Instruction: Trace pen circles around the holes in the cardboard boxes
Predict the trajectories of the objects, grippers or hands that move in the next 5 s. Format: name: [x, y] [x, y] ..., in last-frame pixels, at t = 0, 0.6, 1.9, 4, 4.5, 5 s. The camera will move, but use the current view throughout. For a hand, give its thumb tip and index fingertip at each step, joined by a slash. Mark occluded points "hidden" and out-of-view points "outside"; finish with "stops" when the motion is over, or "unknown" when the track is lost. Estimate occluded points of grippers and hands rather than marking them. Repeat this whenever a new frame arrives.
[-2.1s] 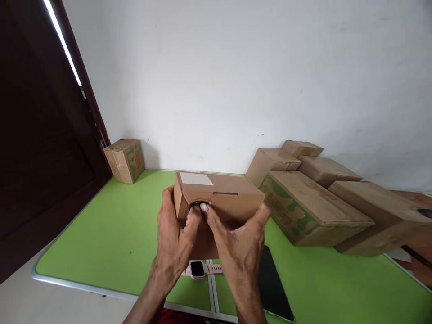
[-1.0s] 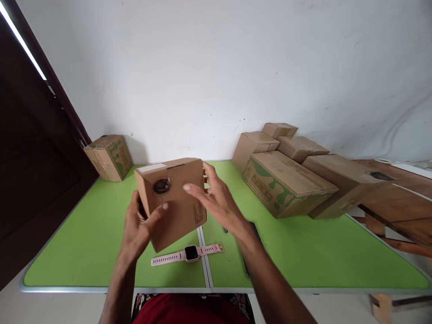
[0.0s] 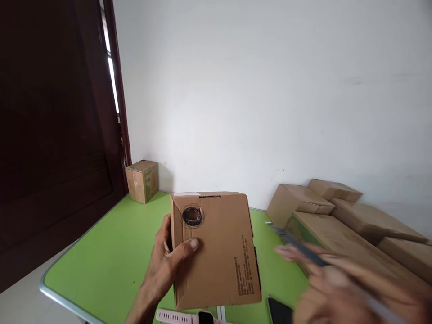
plain brown cardboard box with a hole: [215, 249] [228, 264] [221, 261] [205, 245] [211, 245] [212, 244]
pen with clear barrel: [331, 270] [259, 281] [314, 304] [243, 312] stops
black smartphone: [281, 312] [281, 312] [281, 312] hidden [206, 264] [209, 273]
left hand: [198, 235]/[186, 214] [215, 251]/[201, 223] [209, 246]/[197, 225] [195, 241]/[187, 226] [195, 251]/[189, 232] [198, 246]/[190, 234]
right hand: [308, 259]/[312, 249] [231, 256]/[224, 245] [250, 249]/[247, 240] unknown

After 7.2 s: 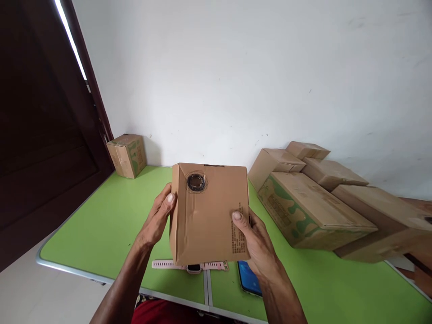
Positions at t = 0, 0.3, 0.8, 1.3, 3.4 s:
plain brown cardboard box with a hole: [210, 213] [224, 229] [274, 257] [318, 272] hidden
left hand: [172, 192]/[179, 177] [192, 190]/[194, 163] [264, 207]/[253, 179] [305, 258]/[283, 222] [143, 178]/[128, 173]
right hand: [231, 210]/[222, 202] [251, 217]/[232, 209] [304, 239]/[269, 235] [382, 275]/[333, 246] unknown

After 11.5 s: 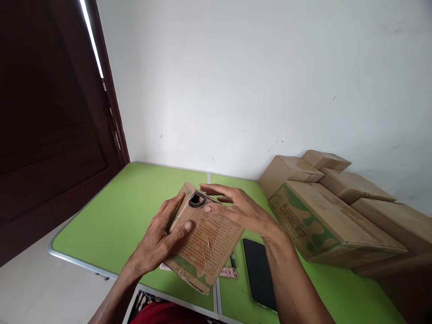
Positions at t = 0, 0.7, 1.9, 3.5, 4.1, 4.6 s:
green-patterned coconut carton with a hole: [201, 237] [201, 236] [206, 230] [207, 224] [205, 262] [211, 232]
left hand: [191, 218]/[187, 194] [190, 218]/[188, 199] [203, 238]/[192, 195] unknown
right hand: [202, 205]/[196, 186] [212, 206]/[219, 201] [205, 213]/[214, 200] [197, 192]/[206, 191] [195, 204]/[201, 208] [206, 187]/[209, 190]

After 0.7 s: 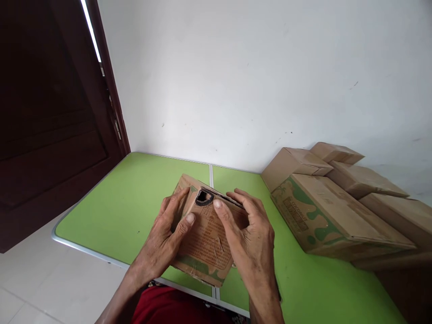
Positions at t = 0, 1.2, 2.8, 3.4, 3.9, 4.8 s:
green-patterned coconut carton with a hole: [204, 229] [209, 223] [211, 217] [208, 257] [214, 225] [207, 226]
left hand: [193, 211]/[190, 191] [206, 231]/[195, 187] unknown
right hand: [217, 199]/[223, 194] [208, 206]/[217, 193] [200, 184]/[210, 183] [199, 197]/[204, 201] [210, 179]/[213, 182] [223, 213]/[225, 216]

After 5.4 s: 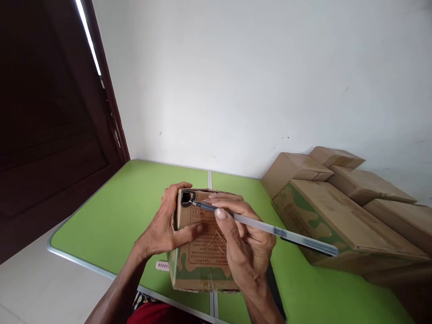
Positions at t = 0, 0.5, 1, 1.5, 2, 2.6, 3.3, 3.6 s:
green-patterned coconut carton with a hole: [203, 243] [203, 247] [205, 247] [206, 244] [205, 247] [191, 234] [196, 240] [196, 240]
pen with clear barrel: [263, 227] [256, 235] [265, 233] [289, 232] [343, 246] [232, 229] [239, 231] [239, 231]
black smartphone: [275, 290] [275, 290] [275, 290] [275, 290] [275, 290] [275, 290] [271, 277] [270, 278]
left hand: [202, 226]/[193, 190] [206, 229]/[197, 191] [209, 230]/[199, 190] [207, 226]/[197, 191] [198, 224]/[188, 191] [191, 220]/[180, 187] [197, 221]/[186, 189] [194, 220]/[185, 189]
right hand: [220, 210]/[214, 208] [210, 214]/[203, 206] [214, 214]/[206, 210] [227, 205]/[220, 205] [264, 194]/[256, 185] [220, 223]/[221, 215] [240, 277]/[267, 277] [243, 276]/[256, 274]

